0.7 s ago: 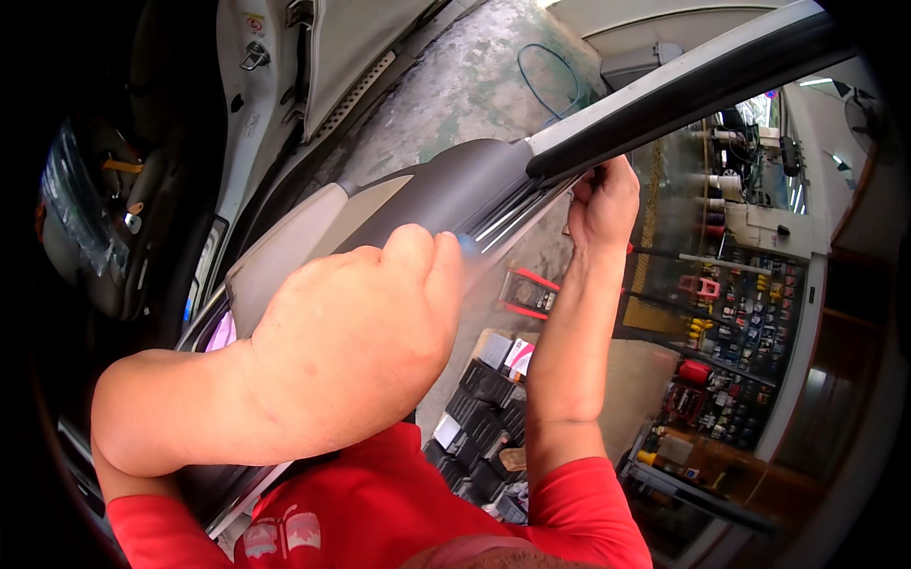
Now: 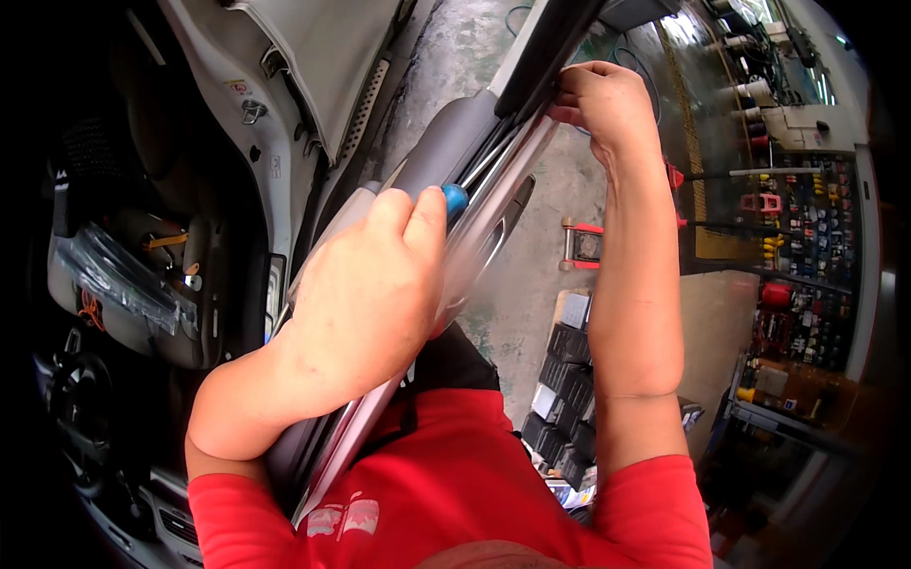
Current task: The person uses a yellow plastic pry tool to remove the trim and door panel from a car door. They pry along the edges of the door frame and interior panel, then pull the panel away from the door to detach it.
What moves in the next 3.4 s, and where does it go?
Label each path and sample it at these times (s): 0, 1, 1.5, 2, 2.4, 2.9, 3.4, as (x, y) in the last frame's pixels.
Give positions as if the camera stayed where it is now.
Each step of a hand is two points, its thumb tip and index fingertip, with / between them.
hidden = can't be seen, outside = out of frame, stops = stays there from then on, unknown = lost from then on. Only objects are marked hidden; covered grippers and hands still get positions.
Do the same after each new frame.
blue-handled screwdriver: (455, 196) (439, 175) (440, 178) (439, 180) stops
left hand: (419, 261)/(435, 194) (416, 229)/(408, 194) (410, 233)/(406, 203) (410, 229)/(402, 203) (408, 231)/(401, 207) stops
right hand: (561, 70)/(555, 78) (538, 55)/(528, 64) (541, 66)/(533, 64) (546, 52)/(535, 67) (549, 55)/(536, 64) (555, 58)/(541, 67) (554, 57)/(545, 71)

